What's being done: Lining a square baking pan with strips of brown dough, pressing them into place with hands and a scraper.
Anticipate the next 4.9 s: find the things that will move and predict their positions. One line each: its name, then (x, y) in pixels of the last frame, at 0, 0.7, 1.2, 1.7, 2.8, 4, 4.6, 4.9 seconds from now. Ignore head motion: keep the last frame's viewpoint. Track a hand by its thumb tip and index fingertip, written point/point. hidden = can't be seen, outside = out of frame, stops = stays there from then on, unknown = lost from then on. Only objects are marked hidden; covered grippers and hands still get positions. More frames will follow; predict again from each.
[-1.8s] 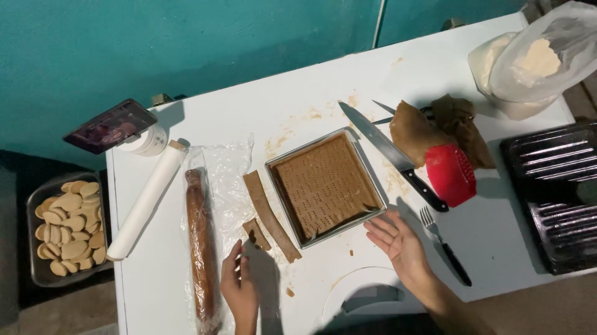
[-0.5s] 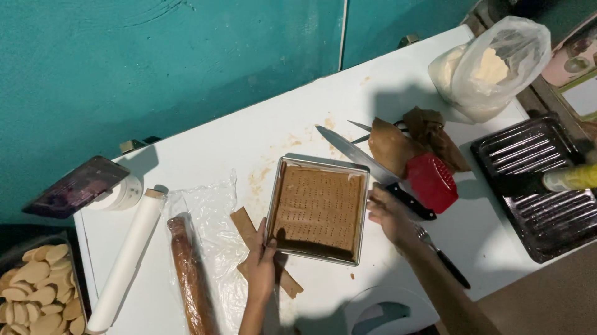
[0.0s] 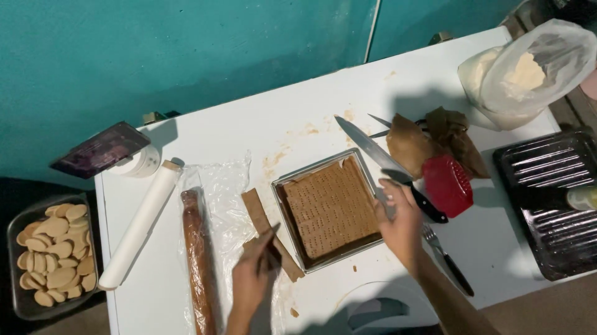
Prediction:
long brown dough strip: (269, 237) (263, 249) (260, 245) (269, 269) (355, 272) (348, 279) stops
red plastic dough scraper: (448, 185) (448, 185) (448, 185) (448, 185) (448, 185) (404, 257) (397, 250) (431, 271)
left hand: (263, 264)/(270, 231) (248, 243)/(262, 237) (236, 217)/(250, 212) (237, 269)/(233, 258) (365, 287)/(367, 270) (394, 266)/(391, 255) (391, 267)/(391, 254) (390, 274)/(384, 256)
right hand: (378, 200)/(380, 179) (287, 287)/(288, 260) (286, 291)/(288, 272) (297, 297)/(289, 279) (443, 266)/(455, 253) (409, 272)/(420, 267) (406, 266)/(415, 262) (439, 275)/(447, 260)

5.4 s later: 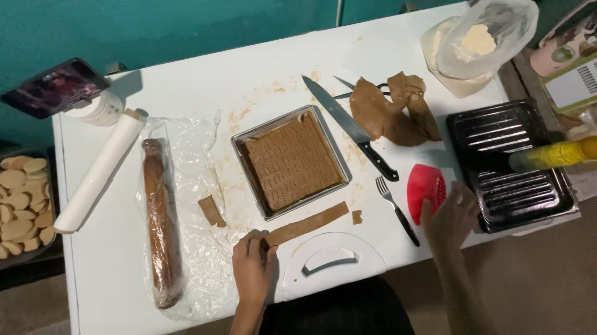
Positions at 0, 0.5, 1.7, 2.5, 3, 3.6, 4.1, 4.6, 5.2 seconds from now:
square metal baking pan: (291, 162) (291, 162) (291, 162) (291, 162) (291, 162) (291, 162) (291, 162) (291, 162) (279, 161)
long brown dough strip: (306, 225) (305, 224) (273, 139) (267, 132) (267, 130) (267, 129) (264, 127) (259, 129) (254, 133)
left hand: (274, 249)/(263, 232) (274, 248)/(271, 239) (249, 161)/(243, 154) (243, 150)/(241, 144) (241, 146)/(238, 144) (248, 145)/(237, 142) (248, 137)/(224, 125) (244, 143)/(228, 134) (244, 142)/(225, 124)
right hand: (423, 201)/(450, 183) (333, 224)/(336, 215) (297, 137)/(301, 134) (291, 130)/(287, 120) (288, 125)/(293, 122) (289, 126)/(294, 117) (277, 129)/(283, 103) (267, 133)/(269, 111) (260, 135)/(260, 120)

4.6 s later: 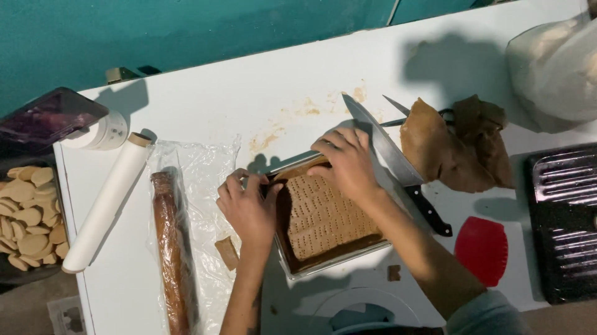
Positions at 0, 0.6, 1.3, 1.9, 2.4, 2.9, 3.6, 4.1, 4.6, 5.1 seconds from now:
long brown dough strip: (298, 170) (292, 175) (317, 162) (318, 164) (313, 165) (314, 168) (313, 167) stops
left hand: (280, 186)/(262, 179) (279, 185)/(259, 167) (291, 180)/(272, 160) (299, 172)/(288, 153) (280, 187)/(264, 178) (280, 187)/(266, 183) (280, 185)/(267, 183) (283, 185)/(265, 181) (284, 190)/(281, 175) (277, 185)/(259, 170)
right hand: (309, 175)/(313, 148) (300, 177)/(300, 158) (347, 172)/(357, 161) (338, 168)/(349, 166) (334, 171)/(343, 165) (339, 173)/(349, 170) (341, 166)/(352, 169) (332, 180)/(334, 161) (339, 176)/(331, 162) (338, 167)/(353, 134)

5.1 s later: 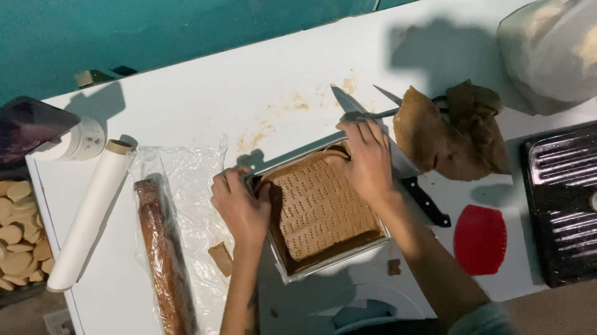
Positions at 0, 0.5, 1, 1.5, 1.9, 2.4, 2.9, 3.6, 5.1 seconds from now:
long brown dough strip: (298, 165) (300, 164) (299, 164) (285, 169) (302, 161) (303, 162) (302, 161) (303, 163) (324, 151)
left hand: (267, 184)/(246, 170) (262, 189)/(251, 159) (264, 181)/(255, 160) (265, 187)/(244, 157) (252, 198)/(245, 171) (254, 199)/(248, 172) (252, 195)/(246, 172) (261, 203)/(254, 178) (269, 189)/(253, 153)
right hand: (328, 161)/(341, 126) (330, 159)/(338, 135) (324, 164)/(338, 135) (286, 175)/(292, 155) (269, 199)/(263, 185) (269, 196)/(259, 184) (267, 194)/(261, 186) (272, 202)/(262, 187) (267, 183)/(269, 168)

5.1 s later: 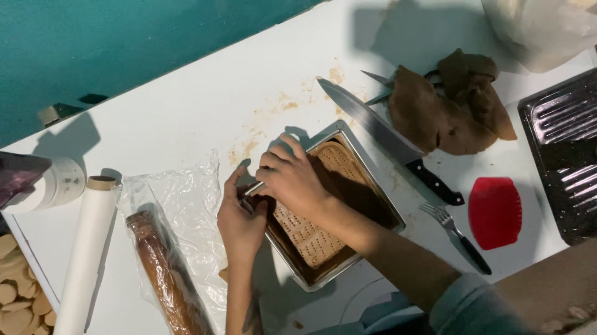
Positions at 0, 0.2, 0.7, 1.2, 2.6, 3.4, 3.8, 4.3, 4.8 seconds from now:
long brown dough strip: (315, 152) (317, 150) (283, 179) (292, 175) (307, 164) (307, 163) (299, 170) (293, 171) (287, 183)
left hand: (266, 201)/(243, 167) (266, 203)/(246, 170) (259, 194)/(257, 168) (277, 189)/(268, 170) (298, 171)/(295, 157) (301, 170)/(296, 155) (289, 179)/(283, 162) (284, 183)/(278, 161) (253, 217)/(248, 207)
right hand: (262, 195)/(261, 179) (265, 198)/(260, 179) (281, 182)/(280, 167) (290, 181)/(291, 160) (314, 164)/(310, 142) (318, 157)/(314, 143) (309, 169)/(310, 146) (298, 171)/(304, 146) (318, 228)/(316, 192)

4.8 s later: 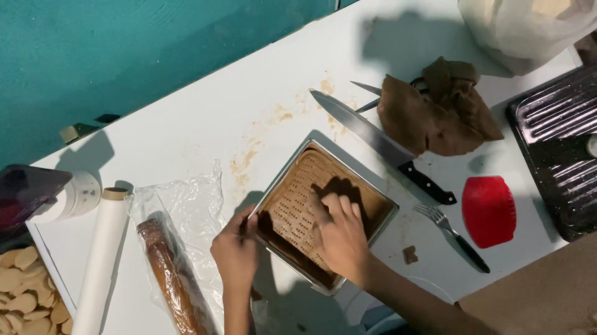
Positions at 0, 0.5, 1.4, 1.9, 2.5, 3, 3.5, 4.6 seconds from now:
square metal baking pan: (322, 215) (328, 218) (332, 220) (336, 220) (333, 225) (331, 225) (334, 226) (337, 229)
long brown dough strip: (285, 182) (285, 197) (291, 208) (291, 208) hidden hidden hidden hidden
red plastic dough scraper: (489, 211) (489, 211) (494, 203) (503, 204) (295, 195) (303, 197) (309, 202) (294, 188)
left hand: (254, 217)/(250, 207) (279, 202)/(275, 170) (296, 176)/(297, 150) (290, 188)/(286, 175) (284, 186)/(279, 176) (285, 187)/(280, 175) (290, 185)/(284, 177) (290, 191)/(286, 178)
right hand: (316, 225)/(313, 190) (292, 203)/(294, 169) (454, 213)/(492, 191) (497, 206)/(526, 195) (304, 214)/(302, 186) (309, 212)/(312, 193) (313, 217)/(314, 195) (301, 210)/(299, 190)

